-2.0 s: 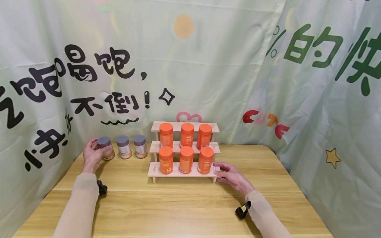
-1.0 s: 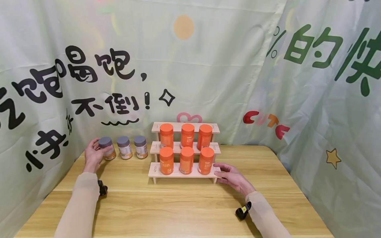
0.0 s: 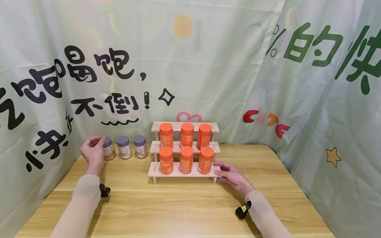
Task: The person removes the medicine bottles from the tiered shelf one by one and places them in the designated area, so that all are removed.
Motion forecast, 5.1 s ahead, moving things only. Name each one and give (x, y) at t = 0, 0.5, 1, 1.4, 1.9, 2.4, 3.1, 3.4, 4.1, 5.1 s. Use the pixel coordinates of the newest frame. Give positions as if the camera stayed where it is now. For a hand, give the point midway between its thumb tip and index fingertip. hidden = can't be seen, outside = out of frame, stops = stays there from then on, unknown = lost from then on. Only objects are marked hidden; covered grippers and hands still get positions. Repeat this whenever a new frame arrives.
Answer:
orange medicine bottle: (166, 136) (166, 136) (166, 136) (166, 136) (166, 136) (166, 136) (167, 135) (165, 135) (153, 135) (138, 145)
left hand: (105, 137) (120, 138) (141, 141) (153, 141) (160, 138) (165, 133) (168, 131) (167, 131) (154, 128) (139, 138)

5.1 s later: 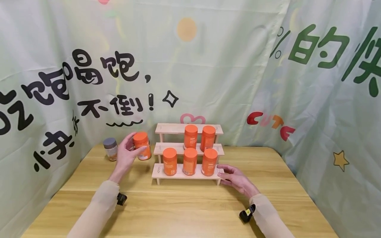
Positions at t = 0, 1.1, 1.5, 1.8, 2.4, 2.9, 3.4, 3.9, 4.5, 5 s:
orange medicine bottle: (142, 146) (140, 159) stops
left hand: (143, 140) (142, 154) (143, 154) (143, 154) (143, 154) (140, 146) (145, 140) (154, 136) (168, 133) (180, 133)

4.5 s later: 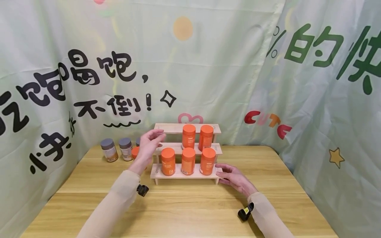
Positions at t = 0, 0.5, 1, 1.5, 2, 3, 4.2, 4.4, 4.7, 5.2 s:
orange medicine bottle: (189, 136) (189, 136) (189, 136) (189, 137) (189, 137) (186, 133) (165, 127) (161, 127) (155, 127) (147, 134)
left hand: (166, 133) (178, 132) (187, 133) (191, 131) (192, 131) (189, 125) (167, 118) (163, 119) (157, 120) (149, 127)

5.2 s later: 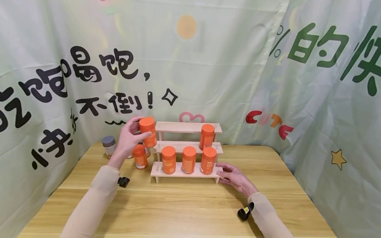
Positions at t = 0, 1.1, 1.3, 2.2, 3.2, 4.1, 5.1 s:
orange medicine bottle: (148, 132) (125, 142) (122, 143) (122, 154) (121, 158) stops
left hand: (150, 125) (125, 134) (123, 136) (123, 148) (122, 153) stops

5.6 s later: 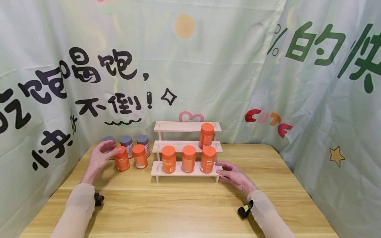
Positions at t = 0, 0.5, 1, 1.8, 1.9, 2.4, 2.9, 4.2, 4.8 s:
left hand: (118, 145) (124, 138) (138, 136) (161, 130) (162, 130) (172, 128) (181, 129) (202, 128) (209, 127)

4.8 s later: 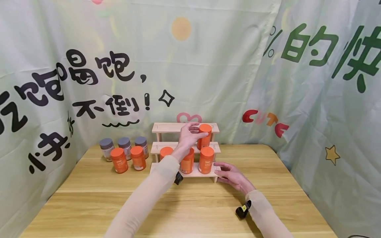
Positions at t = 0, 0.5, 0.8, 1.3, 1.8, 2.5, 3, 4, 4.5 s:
orange medicine bottle: (205, 136) (204, 136) (204, 136) (205, 136) (203, 132) (195, 126) (178, 127) (147, 132) (140, 138)
left hand: (207, 128) (209, 128) (209, 129) (209, 131) (209, 125) (199, 118) (180, 117) (148, 123) (141, 128)

